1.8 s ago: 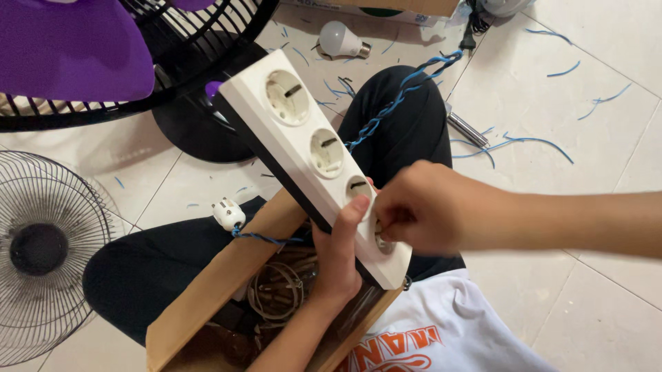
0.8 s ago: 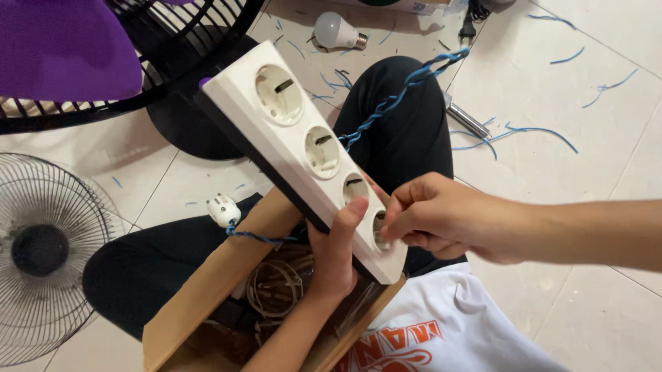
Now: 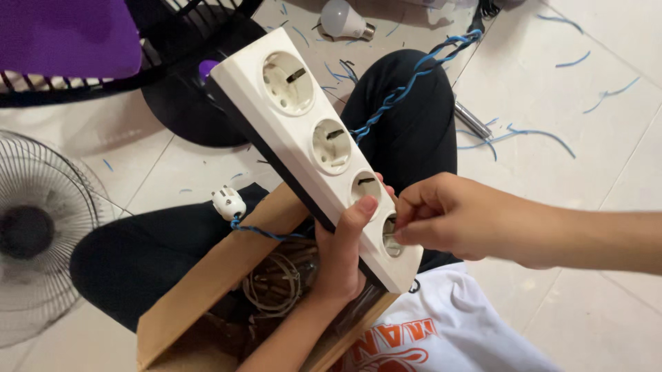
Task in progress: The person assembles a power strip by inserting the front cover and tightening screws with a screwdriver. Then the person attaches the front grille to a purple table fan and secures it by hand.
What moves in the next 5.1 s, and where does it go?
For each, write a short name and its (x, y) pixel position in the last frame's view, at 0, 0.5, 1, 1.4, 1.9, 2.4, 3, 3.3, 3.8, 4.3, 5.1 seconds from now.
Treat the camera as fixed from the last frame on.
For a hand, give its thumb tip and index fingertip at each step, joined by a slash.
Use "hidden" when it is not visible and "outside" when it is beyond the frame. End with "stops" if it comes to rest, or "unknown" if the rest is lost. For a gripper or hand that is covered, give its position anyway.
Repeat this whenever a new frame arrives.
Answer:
white four-socket power strip: (319, 161) (329, 172) (324, 178) (334, 180) (335, 189) (316, 176) (319, 165) (313, 167) (328, 163) (318, 163) (330, 164)
small black-handled screwdriver: hidden hidden hidden hidden hidden hidden hidden (399, 231) (411, 228) (397, 227) (420, 226)
left hand: (369, 200)/(371, 177) (369, 194)/(380, 190) (363, 198)/(359, 183) (333, 198)/(354, 182) (333, 203)/(353, 189) (303, 201)/(360, 184) (331, 194)/(364, 182) (299, 195)/(366, 178) (322, 190)/(378, 177) (304, 191)/(373, 173) (312, 189)/(381, 176)
right hand: (408, 246)/(417, 242) (439, 260)/(421, 245) (395, 240)/(417, 210) (394, 265)/(385, 250) (383, 257)/(379, 241) (413, 260)/(409, 248) (394, 237)/(406, 229) (433, 248)/(434, 235) (416, 234)/(422, 231) (435, 247)/(445, 236) (420, 236)/(411, 221)

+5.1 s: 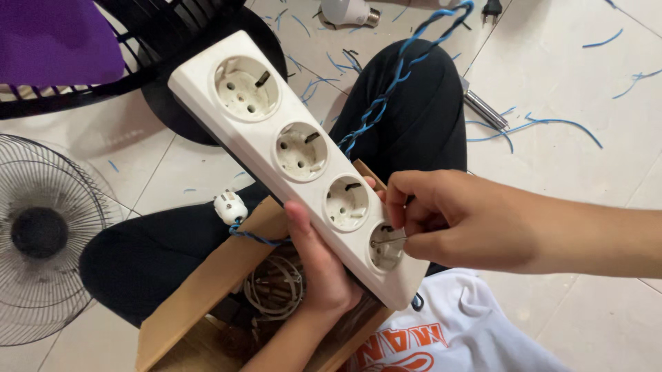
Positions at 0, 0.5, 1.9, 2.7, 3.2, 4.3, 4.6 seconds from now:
white four-socket power strip: (302, 174) (304, 181) (311, 176) (305, 176) (303, 160) (306, 172) (301, 168)
small black-handled screwdriver: (405, 238) hidden hidden (388, 246) (424, 227) (429, 235) (421, 235)
left hand: (279, 206)/(363, 181) (285, 212)/(363, 184) (306, 212)/(360, 189) (282, 207)/(357, 180) (302, 204)/(351, 174) (304, 202)/(349, 175) (284, 193)/(358, 172)
right hand: (406, 249)/(396, 231) (422, 273)/(418, 256) (414, 270)/(401, 253) (432, 254)/(434, 247) (396, 242)/(404, 242) (392, 243)/(411, 242) (408, 253)/(417, 245)

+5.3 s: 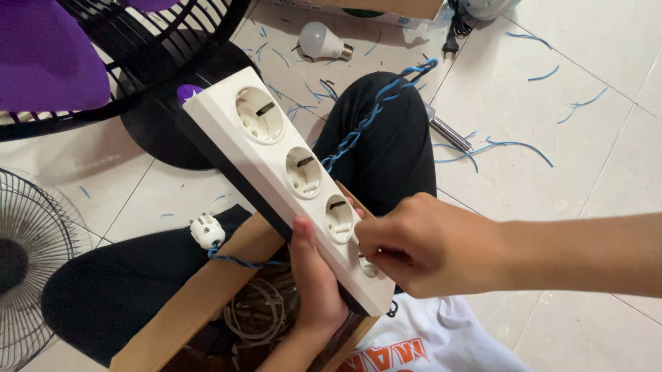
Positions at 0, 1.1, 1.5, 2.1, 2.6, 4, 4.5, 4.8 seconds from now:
white four-socket power strip: (293, 194) (293, 196) (291, 200) (289, 208) (299, 203) (291, 204) (276, 213) (268, 214)
small black-handled screwdriver: (385, 253) hidden hidden hidden (384, 258) hidden (396, 290) (367, 294)
left hand: (291, 220)/(340, 205) (295, 219)/(338, 206) (289, 225)/(336, 204) (257, 231)/(337, 192) (276, 225)/(340, 192) (284, 237)/(340, 201) (247, 242)/(327, 200) (241, 244)/(319, 200)
right hand: (377, 262)/(387, 258) (388, 272)/(384, 254) (369, 266)/(387, 272) (408, 315)/(411, 298) (373, 275)/(385, 268) (364, 278)/(375, 280) (391, 303)/(385, 292) (378, 306)/(364, 297)

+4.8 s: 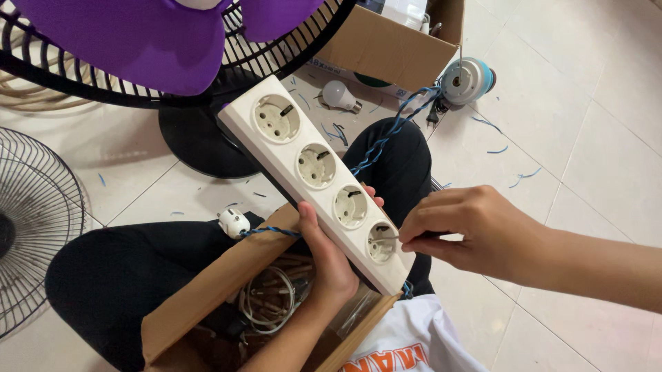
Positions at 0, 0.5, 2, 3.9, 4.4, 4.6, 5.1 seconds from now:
white four-socket power strip: (319, 188) (325, 185) (510, 176) hidden hidden hidden hidden
small black-handled screwdriver: (403, 238) hidden (540, 217) hidden hidden hidden hidden
round black wire fan grille: (23, 232) (23, 232) (23, 232) outside outside outside outside
left hand: (295, 206)/(357, 186) (318, 211)/(354, 188) (415, 233)/(416, 209) (41, 351)/(25, 332) outside outside unknown
right hand: (410, 248)/(401, 239) (413, 254)/(402, 238) (496, 218)/(521, 226) unknown

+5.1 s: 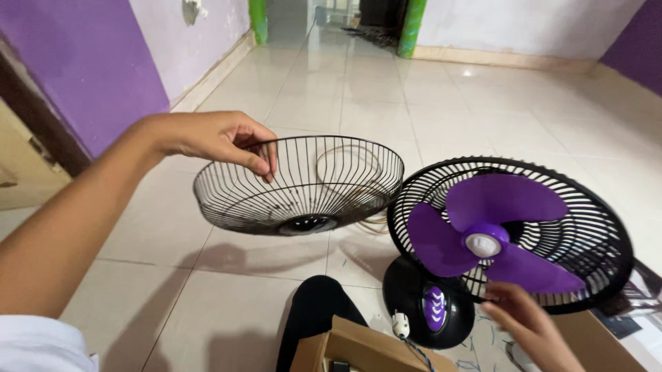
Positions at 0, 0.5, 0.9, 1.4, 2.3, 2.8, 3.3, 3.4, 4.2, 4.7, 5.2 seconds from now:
round black wire fan grille: (300, 188) (341, 164) (455, 157) (498, 265) (500, 248) (494, 244) (498, 243) (501, 242) (499, 241) stops
left hand: (266, 175)/(269, 176) (289, 85)/(294, 93) (341, 85)/(347, 93) (371, 201)/(390, 195) (384, 223)/(381, 203) (377, 231)/(389, 216) (376, 224)/(393, 213) (377, 221)/(391, 208) (380, 215)/(392, 204) (382, 215)/(393, 203) (382, 217)/(398, 208)
right hand: (490, 311)/(490, 294) (433, 286)/(425, 243) (481, 308)/(445, 253) (545, 354)/(585, 341) (605, 315)/(620, 304) (601, 302)/(633, 292) (609, 297)/(638, 283) (611, 298)/(639, 284) (604, 303)/(634, 289) (602, 299)/(632, 287) (599, 298)/(619, 286)

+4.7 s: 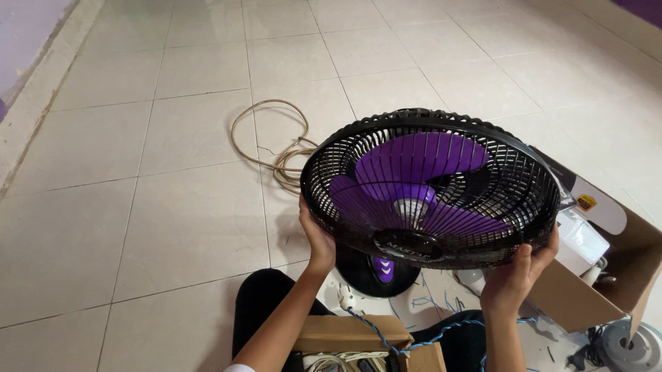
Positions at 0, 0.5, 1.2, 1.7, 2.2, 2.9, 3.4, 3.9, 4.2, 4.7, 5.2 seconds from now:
round black wire fan grille: (424, 204) (422, 202) (419, 212) (416, 213) (420, 213) (421, 212) (420, 208) (424, 209) (434, 201) (439, 212) (430, 213)
purple and black table fan: (416, 198) (416, 196) (413, 207) (416, 205) (422, 208) (423, 204) (423, 202) (428, 203) (449, 197) (443, 213) (424, 213)
left hand: (300, 203)/(312, 182) (302, 203)/(321, 186) (334, 192)/(309, 134) (460, 186)/(449, 125) (466, 187)/(457, 127) (449, 206)/(460, 121) (443, 206)/(456, 117) (450, 207)/(463, 118) (468, 193)/(469, 112) (455, 202)/(455, 121) (448, 199)/(453, 125)
right hand: (528, 246)/(553, 222) (525, 245)/(542, 223) (515, 252)/(526, 215) (511, 257)/(513, 223) (516, 255)/(515, 222) (528, 262)/(517, 225) (531, 257)/(513, 225) (536, 253)/(516, 223) (571, 252)/(525, 215) (546, 218)/(547, 160) (490, 201)/(498, 143)

